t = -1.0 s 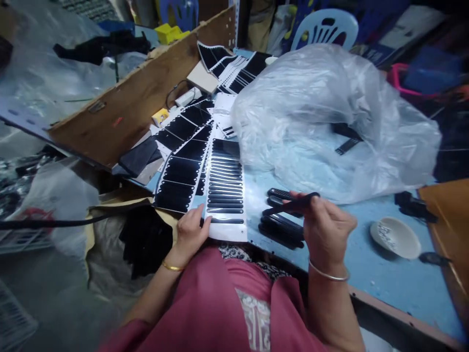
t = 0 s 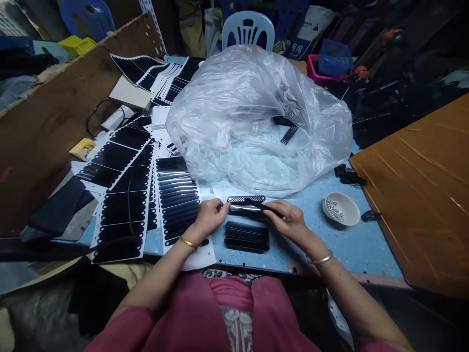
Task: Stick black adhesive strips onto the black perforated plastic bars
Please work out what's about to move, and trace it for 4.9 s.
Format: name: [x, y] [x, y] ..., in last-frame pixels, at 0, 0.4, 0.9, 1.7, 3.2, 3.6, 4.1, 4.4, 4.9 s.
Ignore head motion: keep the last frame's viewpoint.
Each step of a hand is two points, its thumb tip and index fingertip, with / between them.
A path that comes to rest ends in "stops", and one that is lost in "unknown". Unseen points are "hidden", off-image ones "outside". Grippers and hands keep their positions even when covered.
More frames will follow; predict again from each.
black adhesive strip: [246, 206] [245, 203] [238, 200] [238, 200] [240, 200] [240, 200] [241, 199] [246, 199] [246, 199]
left hand: [228, 203]/[224, 214] [226, 205]/[226, 202] [229, 204]/[231, 198] stops
right hand: [265, 211]/[262, 208] [261, 210]/[256, 206] [251, 202]/[246, 199] [249, 201]/[246, 201] [249, 201]/[245, 198] [250, 202]/[245, 198] [251, 202]/[246, 198] [262, 192]/[256, 191] [262, 196]/[262, 199]

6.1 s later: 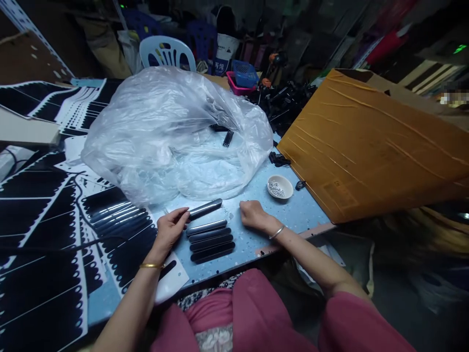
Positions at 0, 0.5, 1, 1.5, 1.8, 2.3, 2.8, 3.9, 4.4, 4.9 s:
black adhesive strip: [204, 207] [206, 207] [209, 224] [208, 225] [212, 226] [206, 228] hidden hidden hidden hidden
black perforated plastic bar: [204, 209] [206, 209] [210, 224] [209, 225] [213, 225] [207, 229] [211, 237] [203, 207] stops
black perforated plastic bar: [207, 227] [207, 227] [207, 227] [210, 232] [214, 233] [209, 236] [212, 241] [206, 214] stops
black perforated plastic bar: [210, 237] [210, 237] [210, 237] [211, 241] [215, 243] [210, 246] [212, 245] [206, 219] stops
black perforated plastic bar: [211, 244] [211, 244] [211, 244] [213, 249] [218, 250] [212, 253] [213, 248] [207, 227] stops
black perforated plastic bar: [213, 253] [213, 253] [213, 253] [220, 254] [224, 256] [214, 260] [215, 253] [210, 242] stops
left hand: [189, 213]/[189, 209] [197, 217]/[202, 208] [196, 231]/[205, 226] [220, 260]/[207, 229] [220, 264]/[208, 229] [198, 266]/[192, 233] [200, 265]/[192, 232] [195, 222]/[183, 238] [200, 244]/[183, 244] [197, 255]/[188, 254]
right hand: [244, 212]/[243, 210] [282, 191]/[279, 189] [219, 219]/[217, 219] [213, 224]/[209, 220] [220, 228]/[218, 213] [228, 257]/[221, 225] [234, 251]/[226, 232] [221, 222]/[228, 226] [222, 221]/[228, 229] [225, 240]/[228, 230]

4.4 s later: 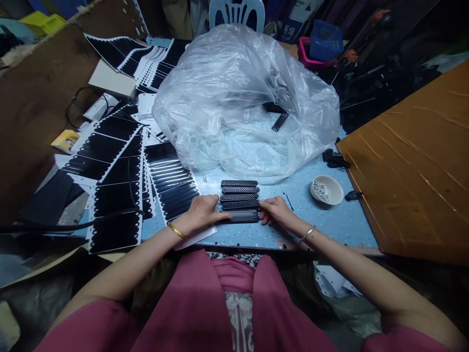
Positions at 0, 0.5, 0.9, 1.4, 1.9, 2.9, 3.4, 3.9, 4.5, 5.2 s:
white backing sheet of black adhesive strips: [174, 192] [174, 192] [174, 192] [174, 192] [174, 192] [185, 207] [180, 204] [181, 210] [179, 203] [179, 203]
black adhesive strip: hidden hidden hidden hidden hidden [185, 250] [185, 241] [218, 215] [231, 256] [245, 223]
left hand: [231, 214]/[216, 209] [226, 222]/[218, 219] [226, 214]/[218, 221] [224, 188]/[221, 175] [226, 190]/[230, 185] [172, 265]/[173, 260] [173, 256]/[172, 252] [166, 260]/[169, 254] [226, 249]/[223, 254] [222, 221]/[220, 216]
right hand: [255, 201]/[259, 210] [253, 219]/[257, 212] [260, 215]/[262, 222] [266, 180]/[259, 184] [264, 190]/[256, 190] [188, 256]/[188, 247] [180, 246]/[177, 247] [217, 215]/[213, 212] [238, 259]/[233, 250] [267, 228]/[262, 222]

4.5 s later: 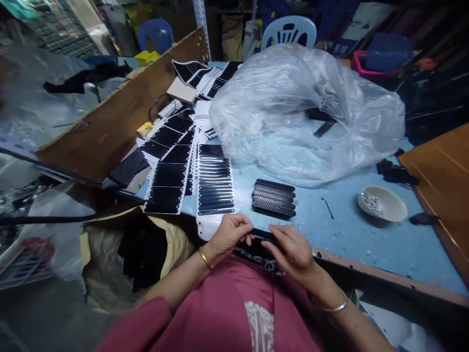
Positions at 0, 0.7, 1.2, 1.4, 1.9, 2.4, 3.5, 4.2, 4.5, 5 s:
black perforated plastic bar: [273, 211] [273, 211] [271, 220] [267, 220] [264, 219] [263, 218] [263, 217] [266, 215] [274, 217] [274, 217]
black adhesive strip: [262, 235] [277, 213] [271, 219] [266, 216] [263, 214] [262, 213] [264, 213] [266, 213] [274, 214] [274, 215]
left hand: [258, 226]/[253, 232] [253, 208]/[251, 203] [250, 216]/[254, 209] [256, 217]/[257, 210] [255, 215]/[256, 210] [255, 215]/[256, 210] [258, 208]/[256, 210] [258, 209]/[257, 209] [257, 209]/[256, 210] [259, 214]/[257, 207]
right hand: [268, 241]/[265, 229] [301, 221]/[297, 214] [291, 227]/[286, 219] [282, 222]/[277, 216] [276, 220]/[272, 215] [275, 219]/[271, 215] [275, 219]/[272, 215] [278, 220]/[272, 212] [299, 218]/[292, 212] [309, 224]/[306, 221]

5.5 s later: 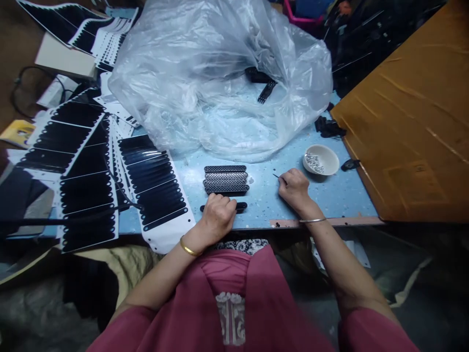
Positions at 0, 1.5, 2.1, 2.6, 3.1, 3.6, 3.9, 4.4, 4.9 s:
thin black pick tool: [279, 177] [243, 207] [285, 186] stops
left hand: [234, 209]/[233, 212] [233, 211]/[234, 210] [233, 210]/[234, 210] [233, 211]/[232, 211] [212, 216]/[215, 212] [208, 215]/[212, 215] stops
right hand: [281, 180]/[279, 183] [241, 205]/[242, 212] [290, 184]/[288, 178] [240, 207]/[239, 212] [236, 204]/[240, 211] [236, 207]/[242, 215] [239, 206]/[245, 214] [241, 207]/[246, 215] [247, 199]/[251, 204]

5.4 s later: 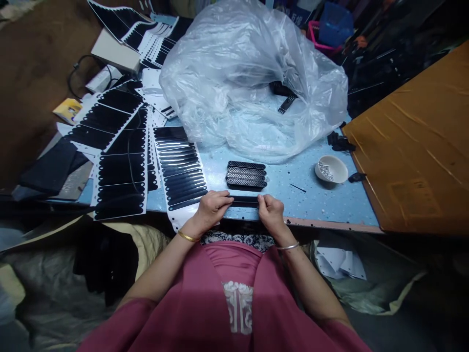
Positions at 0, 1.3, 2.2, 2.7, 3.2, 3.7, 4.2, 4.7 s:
white backing sheet of black adhesive strips: [181, 176] [184, 179] [183, 185] [186, 184] [182, 181] [187, 185] [188, 178] [188, 178]
black adhesive strip: hidden hidden [181, 215] [181, 215] [181, 215] [229, 184] [240, 226] [252, 217]
left hand: [231, 201]/[234, 201] [212, 216]/[211, 200] [178, 225]/[176, 220] [174, 224]/[176, 220] [175, 220]/[175, 218] [178, 221]/[176, 219] [238, 228]/[233, 232] [241, 212]/[236, 221]
right hand: [259, 195]/[261, 209] [260, 201]/[254, 204] [195, 215]/[191, 216] [191, 218]/[188, 213] [177, 220]/[174, 217] [227, 189]/[222, 177] [246, 234]/[238, 228] [266, 227]/[260, 220]

